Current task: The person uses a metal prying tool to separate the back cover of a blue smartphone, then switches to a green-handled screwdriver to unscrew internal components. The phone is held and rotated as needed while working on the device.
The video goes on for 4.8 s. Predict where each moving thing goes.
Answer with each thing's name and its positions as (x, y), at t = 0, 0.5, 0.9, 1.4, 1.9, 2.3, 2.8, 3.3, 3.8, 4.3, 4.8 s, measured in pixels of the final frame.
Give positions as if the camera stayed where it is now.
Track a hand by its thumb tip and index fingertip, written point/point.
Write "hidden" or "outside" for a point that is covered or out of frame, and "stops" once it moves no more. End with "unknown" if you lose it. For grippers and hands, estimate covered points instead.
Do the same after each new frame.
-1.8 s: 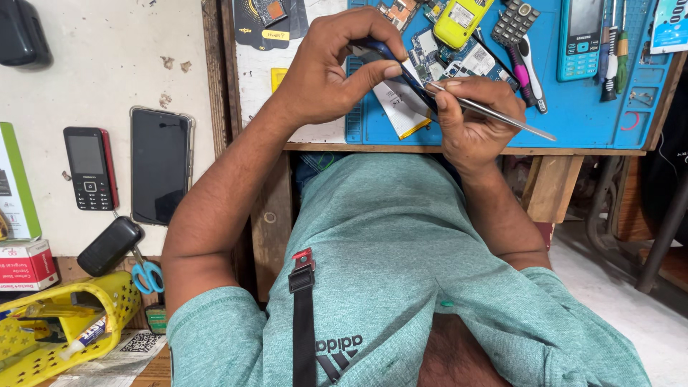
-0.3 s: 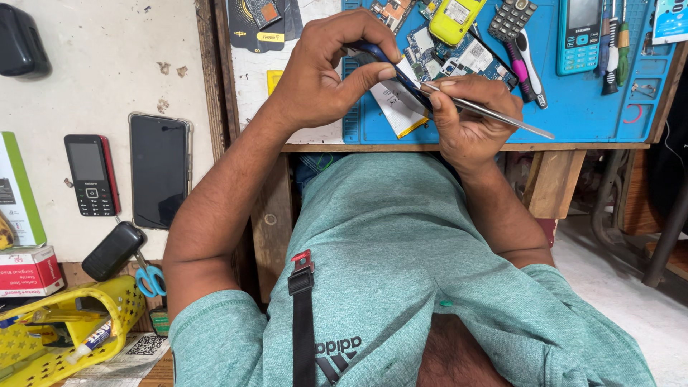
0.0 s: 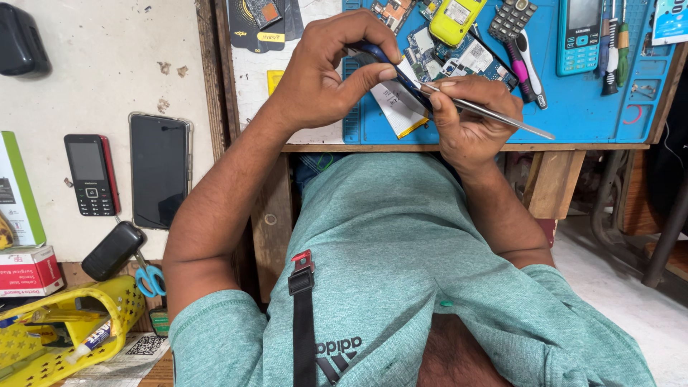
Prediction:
metal prying tool: (488, 111) (490, 109) (490, 110) (495, 112) (488, 119) (488, 121) (489, 121) (491, 122) (491, 120) (542, 79) (455, 93)
left hand: (394, 74)/(390, 59) (394, 68)/(391, 55) (397, 70)/(394, 56) (398, 76)/(395, 61) (396, 78)/(393, 64) (397, 79)/(394, 65) (399, 76)/(395, 64) (400, 78)/(396, 67) (401, 78)/(396, 64) (389, 59)/(386, 43) (385, 39)/(377, 25)
right hand: (434, 95)/(450, 87) (434, 93)/(452, 85) (436, 92)/(452, 84) (445, 95)/(460, 89) (437, 100)/(456, 93) (435, 101)/(455, 95) (431, 102)/(451, 94) (433, 101)/(454, 94) (437, 100)/(455, 94) (549, 91)/(529, 56) (406, 98)/(443, 79)

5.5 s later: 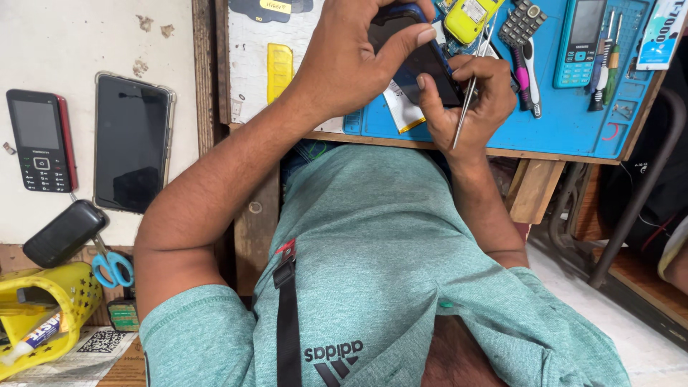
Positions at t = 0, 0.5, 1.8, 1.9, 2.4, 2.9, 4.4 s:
blue smartphone: (417, 59) (416, 62) (393, 76) (395, 82) (429, 92) (436, 92) (403, 49)
metal prying tool: (471, 88) (476, 95) outside outside (646, 83) (621, 73) hidden
left hand: (429, 32)/(421, 16) (428, 35)/(422, 20) (369, 71)/(359, 50) (369, 75)/(361, 54) (398, 82)/(399, 63) (401, 92)/(412, 71) (356, 52)/(373, 34)
right hand: (422, 79)/(461, 72) (433, 91)/(467, 78) (669, 88)/(655, 92) (664, 83)/(650, 95) (637, 78)/(642, 73) (608, 89)/(622, 76) (559, 57)/(568, 57)

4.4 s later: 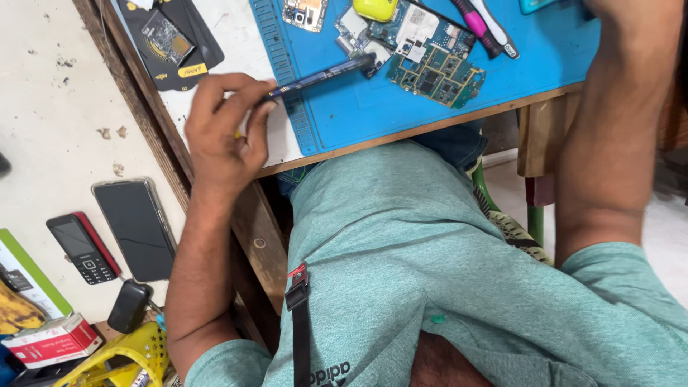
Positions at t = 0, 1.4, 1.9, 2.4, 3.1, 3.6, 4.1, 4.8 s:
blue smartphone: (312, 80) (349, 110) (352, 98) (357, 101) (360, 110) (368, 111) (376, 112) (375, 112)
green-handled screwdriver: outside outside outside outside outside (584, 6) (554, 46) (525, 47)
green circuit board: (436, 75) hidden (431, 3) stops
left hand: (269, 101)/(270, 84) (308, 120)/(312, 103) (308, 114)/(316, 95) (322, 116)/(327, 88) (335, 122)/(325, 109) (346, 129)/(334, 116) (353, 131)/(343, 118) (354, 129)/(342, 113)

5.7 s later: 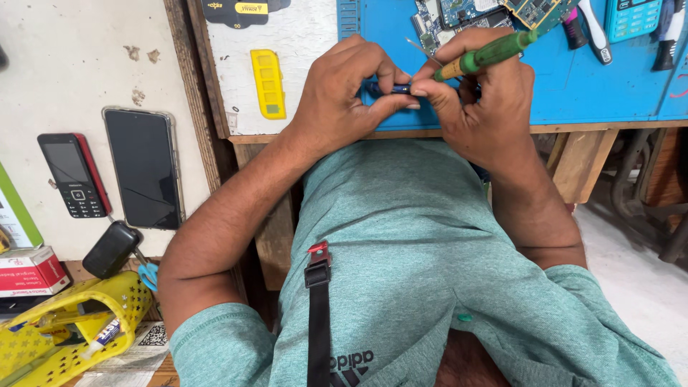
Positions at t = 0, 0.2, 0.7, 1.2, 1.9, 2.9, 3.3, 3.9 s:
blue smartphone: (430, 89) (431, 89) (430, 89) (434, 87) (426, 61) (450, 85) (410, 80) (409, 86)
metal prying tool: (435, 60) (433, 60) (429, 63) (427, 61) hidden hidden (476, 32) (441, 62)
green-handled screwdriver: (482, 57) (481, 59) (476, 63) (466, 62) (440, 41) (363, 42) (354, 47) (356, 67)
left hand: (417, 105)/(384, 88) (416, 102)/(379, 94) (417, 102)/(381, 96) (391, 79)/(381, 47) (474, 52)/(466, 18) (403, 67)/(390, 28) (394, 68)/(379, 25) (394, 86)/(379, 53)
right hand: (411, 82)/(450, 55) (409, 84)/(448, 57) (408, 89)/(442, 57) (405, 82)/(442, 58) (413, 72)/(426, 58) (415, 92)/(433, 41) (453, 64)/(466, 14) (407, 94)/(419, 49)

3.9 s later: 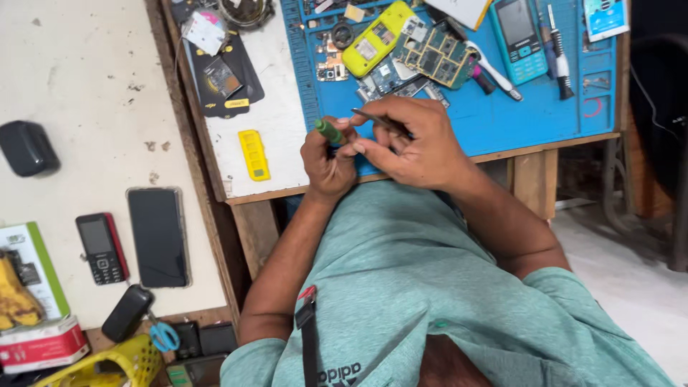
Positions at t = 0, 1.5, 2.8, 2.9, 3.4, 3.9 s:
blue smartphone: (371, 142) (382, 146) stops
green-handled screwdriver: (331, 133) (398, 121) (394, 131) (398, 130) (399, 131) (400, 137)
left hand: (359, 143)/(346, 122) (374, 156)/(365, 141) (381, 153)/(374, 144) stops
right hand: (364, 146)/(366, 116) (364, 150)/(373, 131) (362, 154)/(375, 136) stops

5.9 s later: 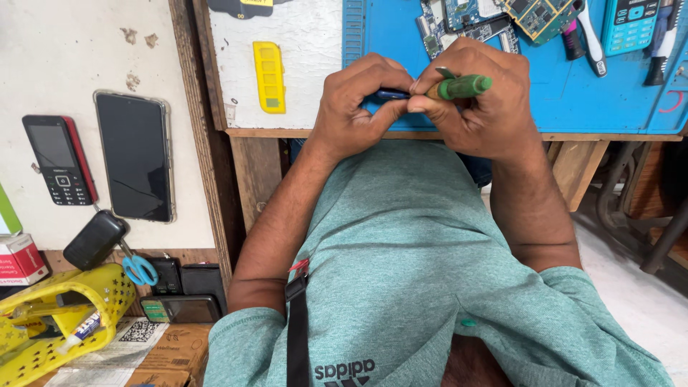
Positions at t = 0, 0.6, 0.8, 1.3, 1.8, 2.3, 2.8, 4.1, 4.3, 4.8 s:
blue smartphone: (421, 97) (417, 101) (412, 93) (426, 81) (427, 90) (423, 89) (423, 91) (422, 91) (422, 93) (417, 85)
green-handled screwdriver: (460, 87) (450, 96) (447, 84) (432, 72) (439, 73) (451, 80) (467, 81) (467, 94) (465, 96) (452, 82)
left hand: (413, 102)/(411, 88) (410, 103)/(410, 94) (407, 93)/(408, 81) (404, 83)/(400, 81) (418, 79)/(414, 68) (410, 95)/(408, 80) (413, 96)/(411, 83) (413, 98)/(414, 84) (414, 100)/(414, 85) (410, 89)/(409, 77)
right hand: (404, 106)/(424, 85) (401, 104)/(418, 89) (410, 95)/(426, 80) (407, 102)/(427, 80) (408, 93)/(429, 72) (400, 91)/(425, 74) (408, 94)/(431, 79) (410, 98)/(431, 83) (409, 100)/(428, 84) (415, 88)/(425, 79)

